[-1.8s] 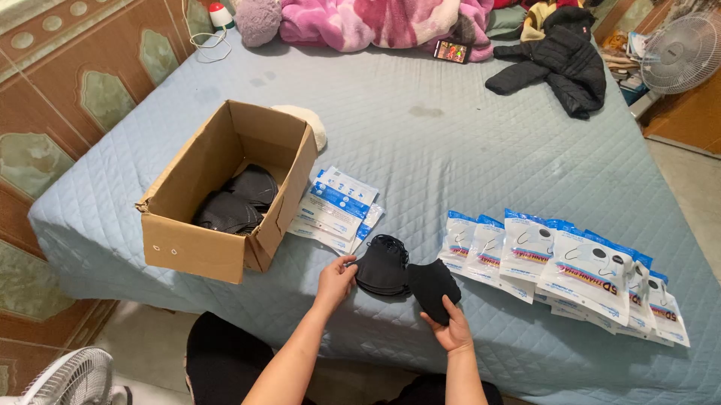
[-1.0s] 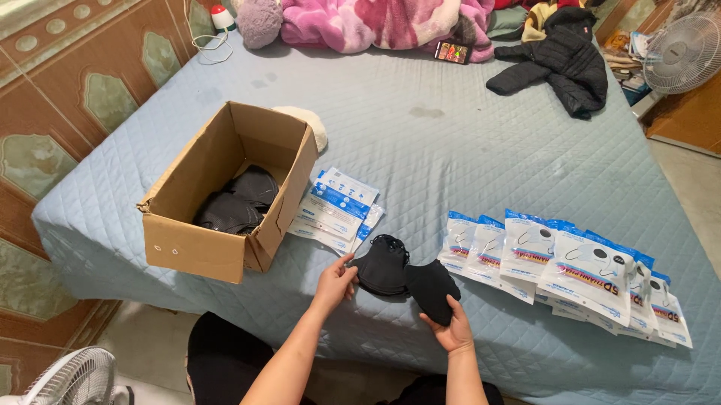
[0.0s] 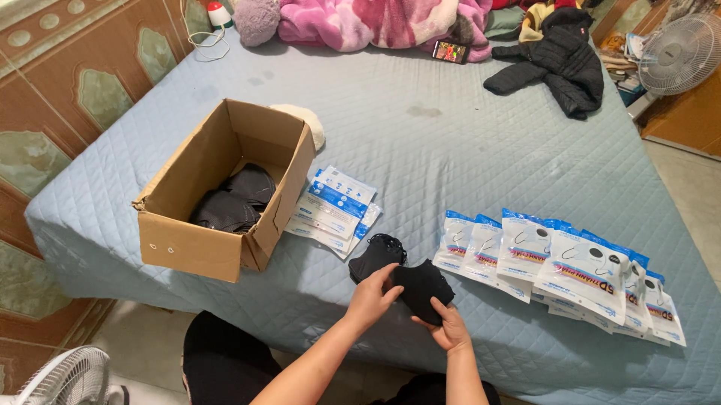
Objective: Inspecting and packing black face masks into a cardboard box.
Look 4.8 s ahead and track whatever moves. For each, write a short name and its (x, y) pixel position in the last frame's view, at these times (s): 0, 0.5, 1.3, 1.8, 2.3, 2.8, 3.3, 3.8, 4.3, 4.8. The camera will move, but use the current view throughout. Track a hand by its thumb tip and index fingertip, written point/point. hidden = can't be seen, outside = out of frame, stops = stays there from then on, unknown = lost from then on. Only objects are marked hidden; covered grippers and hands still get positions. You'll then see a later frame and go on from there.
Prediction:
black face mask: hidden (410, 284) (381, 257) (379, 260) (378, 262) (379, 254) (379, 254) (379, 254) (379, 254) hidden
black face mask: hidden hidden hidden hidden hidden hidden hidden hidden (402, 275) (380, 261)
left hand: (400, 288)/(398, 264) (385, 282)/(389, 280) (355, 264)/(355, 252) (354, 265)/(356, 254) (352, 264)/(355, 252) (348, 263)/(352, 253) (392, 283)/(391, 262) (400, 285)/(401, 276) (376, 268)/(377, 267) (354, 265)/(355, 256)
right hand: (431, 298)/(426, 287) (432, 297)/(427, 285) (448, 293)/(439, 285) (445, 293)/(435, 286) (445, 293)/(435, 287) (441, 294)/(433, 287) (434, 297)/(432, 286) (431, 297)/(430, 284) (436, 296)/(431, 286) (443, 295)/(437, 286)

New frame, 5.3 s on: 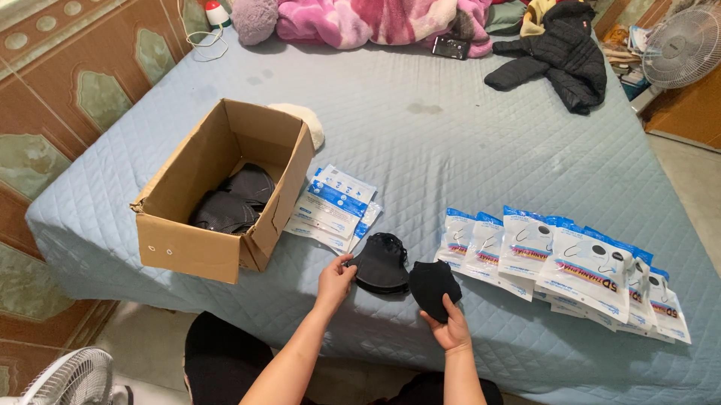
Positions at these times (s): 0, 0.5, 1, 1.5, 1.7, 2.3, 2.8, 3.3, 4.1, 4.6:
black face mask: hidden hidden hidden hidden hidden (417, 285) (379, 261) (379, 262) (378, 251) (378, 251)
left hand: (354, 266)/(355, 257) (353, 266)/(354, 256) (350, 264)/(350, 255) (403, 288)/(404, 266) (402, 290)/(403, 267) (391, 282)/(386, 286) (356, 267)/(358, 255) (354, 268)/(351, 253) (401, 283)/(401, 269) (383, 273)/(384, 273)

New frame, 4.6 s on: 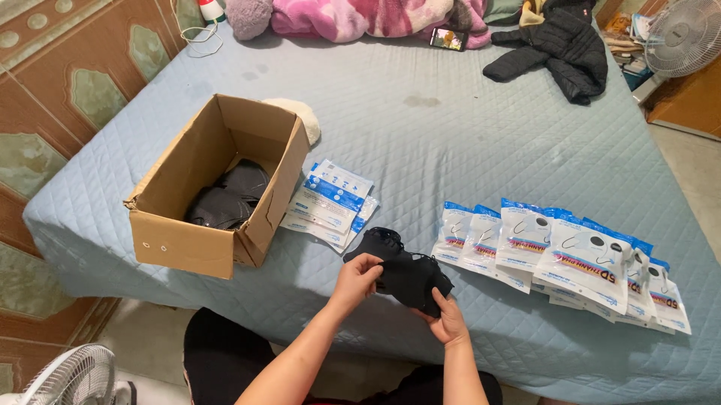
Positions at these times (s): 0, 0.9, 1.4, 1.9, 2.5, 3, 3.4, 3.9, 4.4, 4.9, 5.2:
black face mask: (406, 277) (376, 254) (374, 250) (374, 250) (374, 250) (374, 250) hidden hidden hidden hidden hidden
black face mask: hidden hidden hidden hidden hidden (409, 281) (382, 253) (376, 256) stops
left hand: (380, 267)/(381, 268) (350, 259)/(351, 250) (348, 261)/(347, 249) (385, 272)/(384, 253) (398, 286)/(400, 264) (382, 271)/(387, 270) (356, 245)/(360, 240) (349, 257)/(353, 252) stops
right hand: (433, 288)/(429, 276) (450, 284)/(434, 275) (443, 285)/(429, 279) (435, 287)/(426, 278) (431, 289)/(423, 278) (433, 288)/(429, 276) (441, 287)/(432, 279) (443, 287)/(434, 280) (451, 286)/(436, 277) stops

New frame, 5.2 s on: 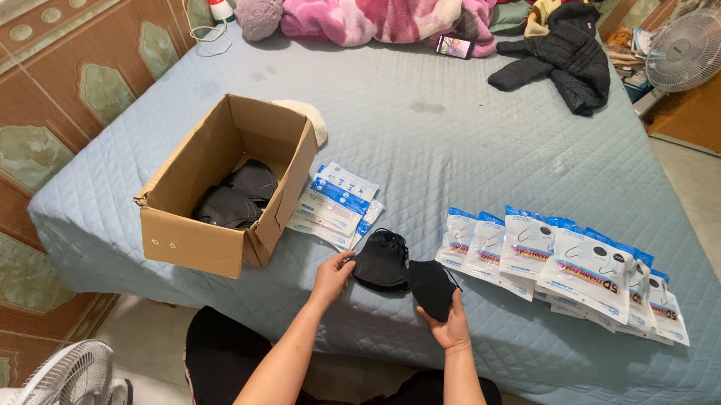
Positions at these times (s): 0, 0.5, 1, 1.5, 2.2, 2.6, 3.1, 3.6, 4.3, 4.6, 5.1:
black face mask: hidden hidden hidden hidden hidden (416, 288) (390, 256) (380, 259) stops
left hand: (352, 262)/(356, 254) (352, 262)/(356, 254) (352, 259)/(356, 255) (406, 290)/(406, 269) (399, 294)/(402, 276) (390, 284)/(388, 285) (363, 249)/(360, 248) (350, 257)/(353, 252) (352, 262)/(356, 257) stops
right hand: (457, 289)/(437, 280) (450, 289)/(433, 283) (439, 293)/(433, 284) (433, 294)/(427, 285) (431, 294)/(424, 287) (433, 292)/(425, 285) (437, 293)/(426, 288) (444, 291)/(436, 285) stops

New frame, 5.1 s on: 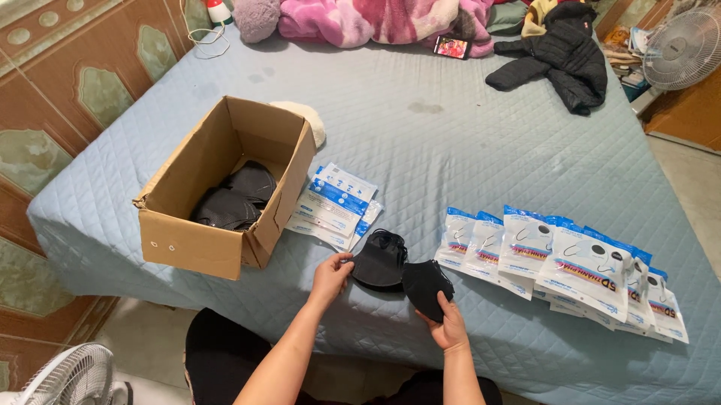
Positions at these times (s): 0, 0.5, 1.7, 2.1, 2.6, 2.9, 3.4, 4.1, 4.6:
black face mask: hidden hidden hidden hidden (416, 286) (402, 275) (379, 259) stops
left hand: (351, 263)/(354, 257) (351, 263)/(354, 256) (377, 267)/(380, 258) (397, 285)/(396, 261) (392, 285)/(397, 270) (377, 269)/(381, 263) (351, 262)/(356, 255) stops

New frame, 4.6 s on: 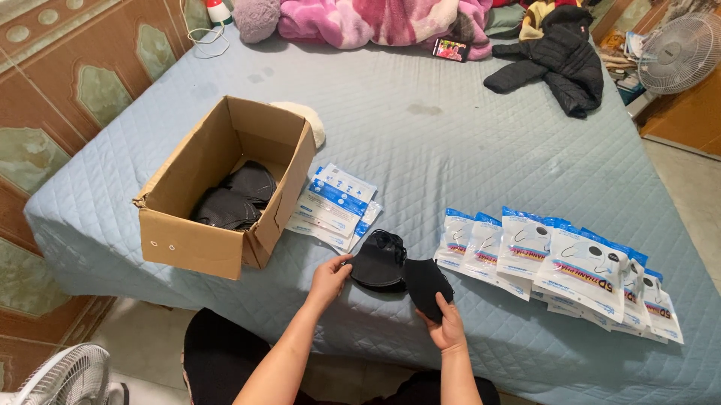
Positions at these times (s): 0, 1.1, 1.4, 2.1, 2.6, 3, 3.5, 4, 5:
black face mask: hidden hidden (410, 285) (380, 259) stops
left hand: (350, 265)/(354, 257) (393, 283)/(395, 268) (384, 277)/(384, 280) (350, 261)/(352, 255) (345, 261)/(349, 256) (346, 263)/(349, 253) (379, 270)/(381, 258) (403, 293)/(405, 270) (405, 296)/(401, 285)

